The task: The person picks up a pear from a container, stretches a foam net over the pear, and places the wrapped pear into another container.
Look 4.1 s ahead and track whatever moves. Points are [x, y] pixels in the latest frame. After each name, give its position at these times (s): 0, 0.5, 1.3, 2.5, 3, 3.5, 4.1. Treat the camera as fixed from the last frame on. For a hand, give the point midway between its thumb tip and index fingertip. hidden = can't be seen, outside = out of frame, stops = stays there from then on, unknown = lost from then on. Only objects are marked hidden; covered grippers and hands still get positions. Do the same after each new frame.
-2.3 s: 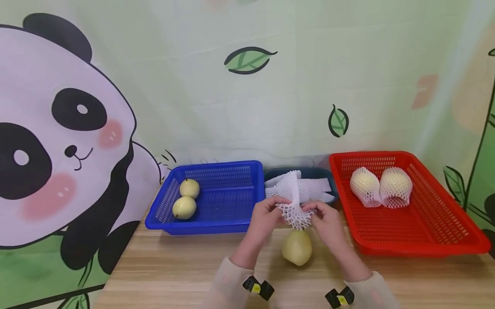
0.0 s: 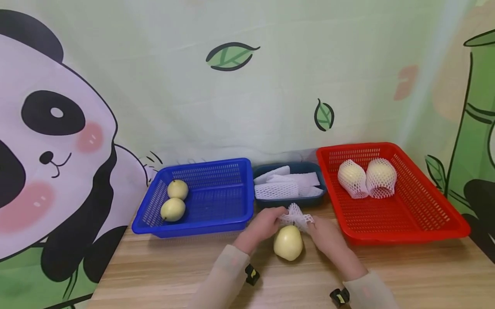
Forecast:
yellow pear: [288, 243] [285, 250] [286, 238] [289, 224] [294, 219] [293, 225] [292, 224]
white foam net: [295, 217] [291, 226] [284, 228] [288, 229] [293, 220] [293, 226] [292, 227]
left hand: [279, 212] [272, 224] [270, 231] [276, 217] [280, 222] [279, 228] [266, 229]
right hand: [301, 217] [290, 236] [286, 234] [288, 214] [291, 216] [291, 222] [287, 209]

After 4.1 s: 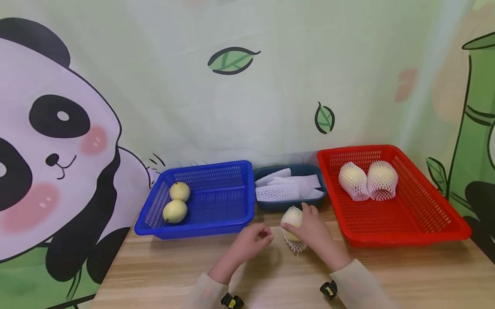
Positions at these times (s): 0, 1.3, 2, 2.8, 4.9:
yellow pear: [293, 226] [300, 208] [341, 175] [356, 192] [359, 210]
white foam net: [293, 228] [298, 208] [338, 175] [355, 192] [358, 210]
left hand: [267, 231] [264, 233] [294, 225] [343, 226] [349, 232]
right hand: [288, 211] [292, 203] [328, 177] [340, 191] [331, 203]

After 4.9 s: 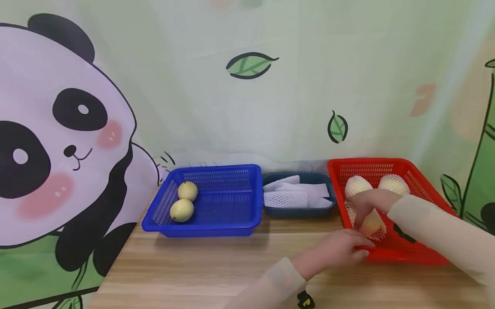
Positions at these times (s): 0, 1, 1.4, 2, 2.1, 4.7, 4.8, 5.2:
left hand: [358, 244] [273, 223] [247, 195] [219, 181] [216, 180] unknown
right hand: [340, 213] [311, 224] [284, 226] [260, 220] [258, 220] [246, 220] stops

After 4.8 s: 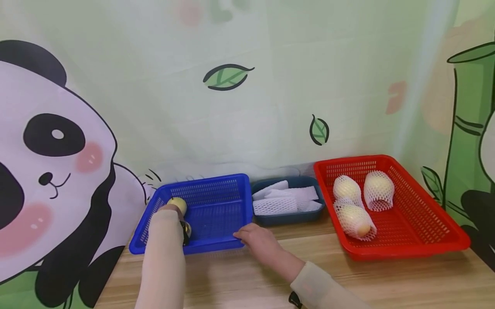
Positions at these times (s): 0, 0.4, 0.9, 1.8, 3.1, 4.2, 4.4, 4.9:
yellow pear: hidden hidden hidden [254, 218] [289, 256] [287, 257] [290, 252] [296, 250]
right hand: [237, 230] [237, 230] [237, 231] [287, 236] [292, 237] [277, 205] [275, 203] [274, 200]

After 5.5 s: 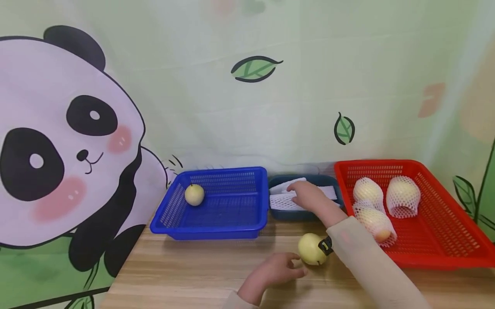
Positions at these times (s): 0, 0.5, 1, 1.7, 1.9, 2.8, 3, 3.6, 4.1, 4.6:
white foam net: [288, 202] [288, 202] [290, 199] [293, 177] [296, 177] [297, 197] [300, 199] [299, 206] [303, 212] [307, 222]
left hand: [296, 257] [290, 244] [271, 245] [281, 204] [285, 198] [287, 199] [286, 201] [291, 218] [287, 221] [297, 238]
right hand: [284, 192] [288, 198] [288, 192] [293, 174] [294, 172] [296, 197] [302, 202] [306, 207] [305, 217] [313, 220]

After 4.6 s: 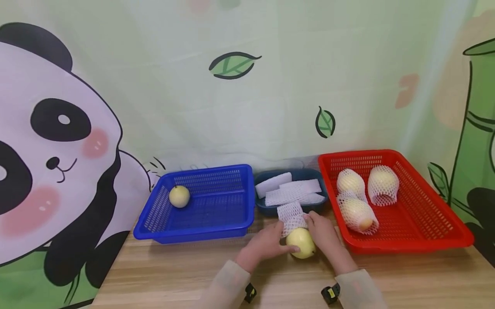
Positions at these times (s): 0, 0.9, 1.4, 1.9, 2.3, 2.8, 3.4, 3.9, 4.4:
yellow pear: [301, 243] [299, 244] [297, 239] [296, 232] [295, 233] [296, 233] [297, 225] [298, 222] [294, 224]
white foam net: [292, 217] [296, 223] [294, 221] [295, 220] [295, 221] [297, 225] [296, 226] [298, 228] [296, 232]
right hand: [299, 215] [293, 233] [297, 234] [295, 222] [296, 226] [298, 227] [295, 223] [299, 221] [302, 222]

